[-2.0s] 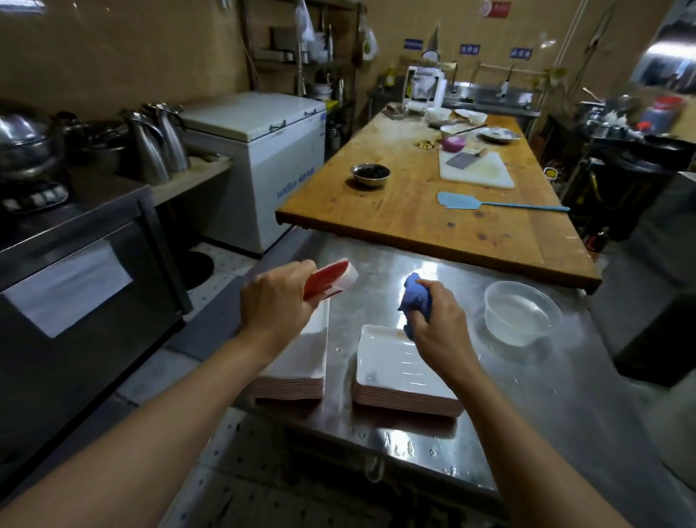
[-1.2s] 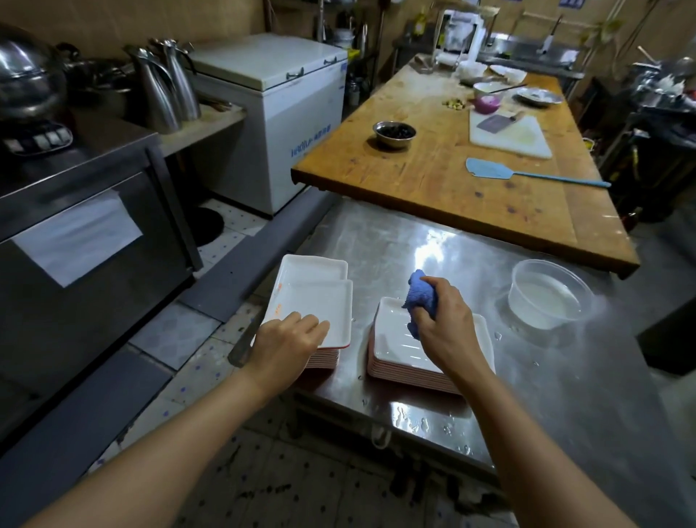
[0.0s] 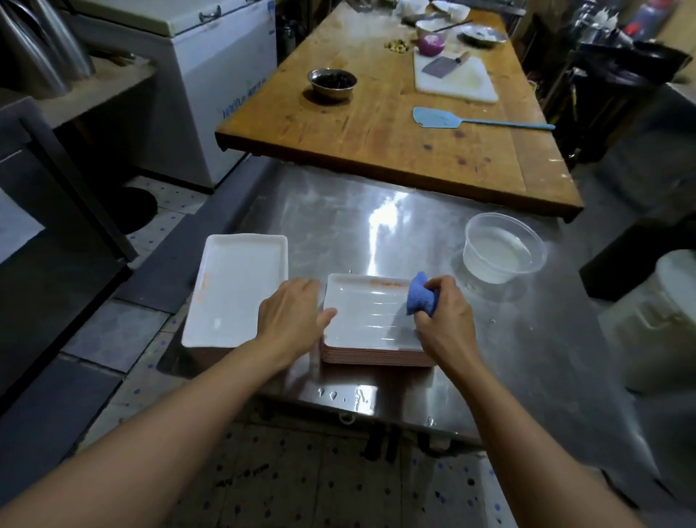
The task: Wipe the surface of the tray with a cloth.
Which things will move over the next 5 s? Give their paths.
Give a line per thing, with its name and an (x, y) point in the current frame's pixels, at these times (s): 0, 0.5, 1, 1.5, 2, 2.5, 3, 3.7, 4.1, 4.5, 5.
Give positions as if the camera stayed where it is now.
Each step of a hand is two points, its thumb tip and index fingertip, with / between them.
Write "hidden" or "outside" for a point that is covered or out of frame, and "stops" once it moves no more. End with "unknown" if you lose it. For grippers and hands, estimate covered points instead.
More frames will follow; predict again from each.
blue cloth: (421, 295) (422, 304) (378, 286) (341, 299) (344, 335) (417, 334) (372, 299) (434, 345) (480, 335) (484, 342) (501, 303)
red and white rectangular tray: (381, 312) (381, 312) (381, 312) (381, 312) (381, 312) (381, 312) (381, 312) (381, 312) (381, 312) (390, 310) (399, 273)
left hand: (332, 302)/(317, 288) (324, 312)/(328, 294) (326, 315)/(334, 293) (323, 316)/(335, 299) (326, 316)/(337, 292) (324, 320)/(334, 290) (324, 318)/(333, 287) (326, 320)/(325, 297) (403, 342)/(395, 327) (395, 340)/(391, 341) (403, 266)/(395, 263)
right hand: (425, 313)/(426, 291) (432, 312)/(434, 307) (390, 295)/(387, 288) (355, 307)/(340, 296) (356, 348)/(336, 329) (437, 346)/(424, 336) (382, 321)/(372, 297) (451, 349)/(445, 342) (502, 352)/(487, 341) (505, 355)/(489, 344) (517, 317)/(505, 300)

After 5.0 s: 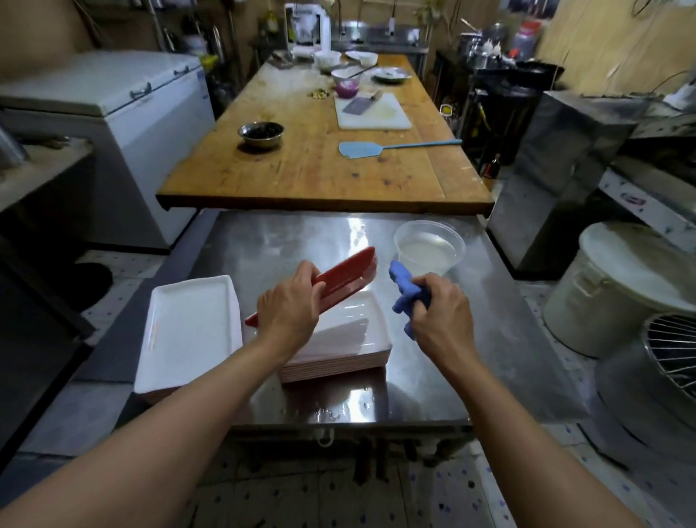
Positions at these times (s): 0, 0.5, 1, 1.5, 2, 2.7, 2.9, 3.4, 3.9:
blue cloth: (408, 292) (318, 203) (317, 176) (385, 186) (391, 229) (401, 219) (379, 205) (383, 223) (395, 237)
red and white rectangular tray: (324, 285) (285, 260) (295, 261) (325, 241) (341, 231) (344, 242) (344, 251) (318, 250) (317, 236)
left hand: (320, 277)/(313, 276) (250, 235)/(252, 241) (245, 226)/(255, 234) (263, 206)/(277, 211) (277, 214)/(293, 216) (333, 196)/(329, 161) (332, 212)/(327, 187) (284, 219)/(278, 203) (278, 212)/(268, 204)
right hand: (421, 300)/(411, 289) (322, 224)/(317, 185) (323, 212)/(321, 170) (381, 201)/(391, 180) (378, 232)/(409, 204) (388, 240)/(403, 183) (364, 222)/(371, 166) (389, 240)/(387, 207) (389, 258)/(393, 224)

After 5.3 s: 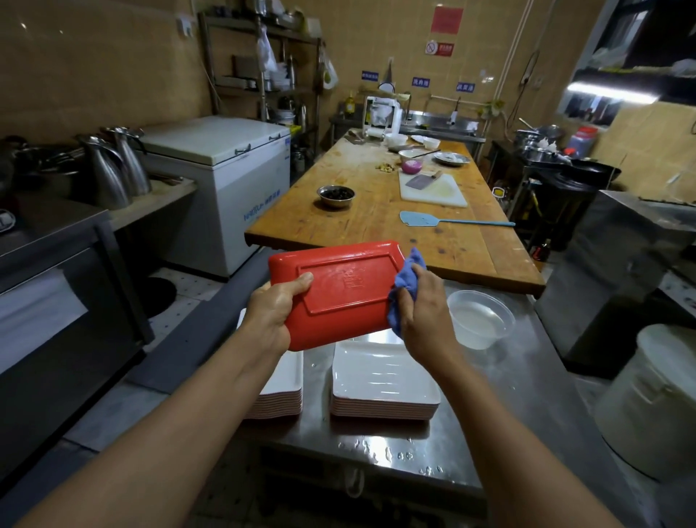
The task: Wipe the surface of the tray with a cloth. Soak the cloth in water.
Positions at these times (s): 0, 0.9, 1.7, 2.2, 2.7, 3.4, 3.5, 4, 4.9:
blue cloth: (406, 285) (345, 332) (348, 349) (357, 352) (369, 343) (450, 347) (477, 343) (530, 332) (508, 300)
red and white rectangular tray: (339, 294) (268, 335) (264, 364) (267, 346) (265, 348) (265, 348) (265, 348) (265, 348) hidden
left hand: (316, 277)/(305, 274) (261, 349)/(257, 339) (256, 426)/(257, 409) (290, 394)/(269, 372) (332, 339)/(333, 348) (452, 329)/(448, 347) (463, 332)/(461, 344) (529, 315)/(522, 327) (498, 284)/(502, 301)
right hand: (401, 288)/(403, 268) (344, 312)/(342, 315) (351, 330)/(347, 330) (361, 332)/(361, 333) (370, 323)/(376, 322) (461, 345)/(463, 346) (481, 340)/(488, 346) (526, 325)/(530, 328) (506, 293)/(510, 302)

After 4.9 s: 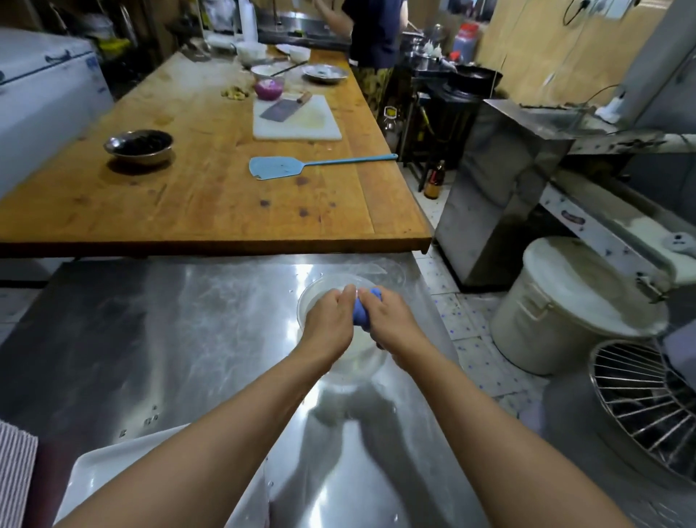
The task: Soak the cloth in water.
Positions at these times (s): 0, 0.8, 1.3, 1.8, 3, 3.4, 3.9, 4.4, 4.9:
blue cloth: (363, 308) (357, 298) (347, 286) (349, 282) (355, 301) (358, 293) (355, 290) (352, 287) (366, 310)
left hand: (347, 285)/(354, 313) (353, 276)/(347, 291) (338, 290)/(334, 291) (328, 271)/(338, 289) (348, 269)/(344, 291) (350, 274)/(344, 290) (353, 271)/(345, 287) (329, 277)/(332, 292) (338, 303)/(344, 299)
right hand: (363, 293)/(367, 311) (354, 297)/(358, 297) (345, 289)/(342, 277) (351, 273)/(349, 292) (347, 297)/(357, 297) (355, 301)/(362, 294) (353, 298)/(356, 293) (365, 276)/(358, 295) (398, 319)/(399, 290)

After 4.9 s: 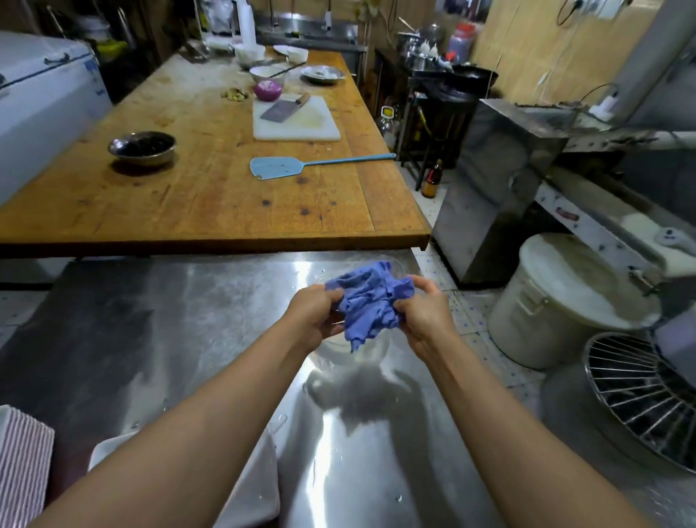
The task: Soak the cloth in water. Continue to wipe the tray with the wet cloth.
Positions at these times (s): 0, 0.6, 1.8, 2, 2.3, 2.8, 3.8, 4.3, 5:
blue cloth: (369, 302) (377, 387) (219, 478) (211, 469) (234, 463) (98, 519) (242, 460) (103, 527) outside
left hand: (342, 294)/(348, 291) (375, 330)/(379, 346) outside/(61, 509) outside/(76, 527) outside/(85, 506) outside/(91, 508) outside/(79, 517) outside/(94, 514) outside/(87, 521)
right hand: (399, 310)/(400, 282) (399, 376)/(390, 325) (231, 499)/(240, 451) (223, 502)/(211, 467) (234, 499)/(227, 464) outside (242, 484)/(240, 460) outside outside

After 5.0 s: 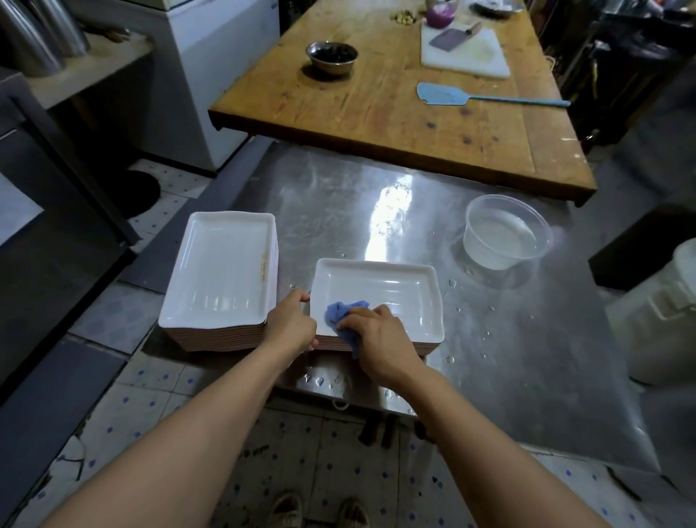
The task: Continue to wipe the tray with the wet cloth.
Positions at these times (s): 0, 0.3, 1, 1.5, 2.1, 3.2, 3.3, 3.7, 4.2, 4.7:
blue cloth: (346, 318) (421, 318) (463, 319) (468, 311) (478, 187) (478, 102) (487, 91) (494, 169) (535, 177) (528, 169)
red and white rectangular tray: (376, 299) (376, 299) (374, 300) (384, 281) (381, 226) (378, 179) (396, 172) (422, 149) (449, 154) (422, 183)
left hand: (302, 323)/(312, 303) (302, 324)/(310, 301) (351, 341)/(366, 339) (388, 284)/(383, 288) (341, 193)/(354, 198) (308, 140)/(324, 133) (320, 140)/(338, 133) (344, 128)/(364, 120) (406, 96)/(342, 51) (427, 119)/(407, 89)
right hand: (361, 335)/(345, 325) (429, 334)/(413, 321) (478, 325)/(464, 316) (473, 314)/(462, 295) (478, 201)/(491, 156) (470, 90)/(505, 36) (479, 77)/(530, 29) (470, 158)/(530, 98) (495, 173)/(536, 117) (484, 179)/(493, 104)

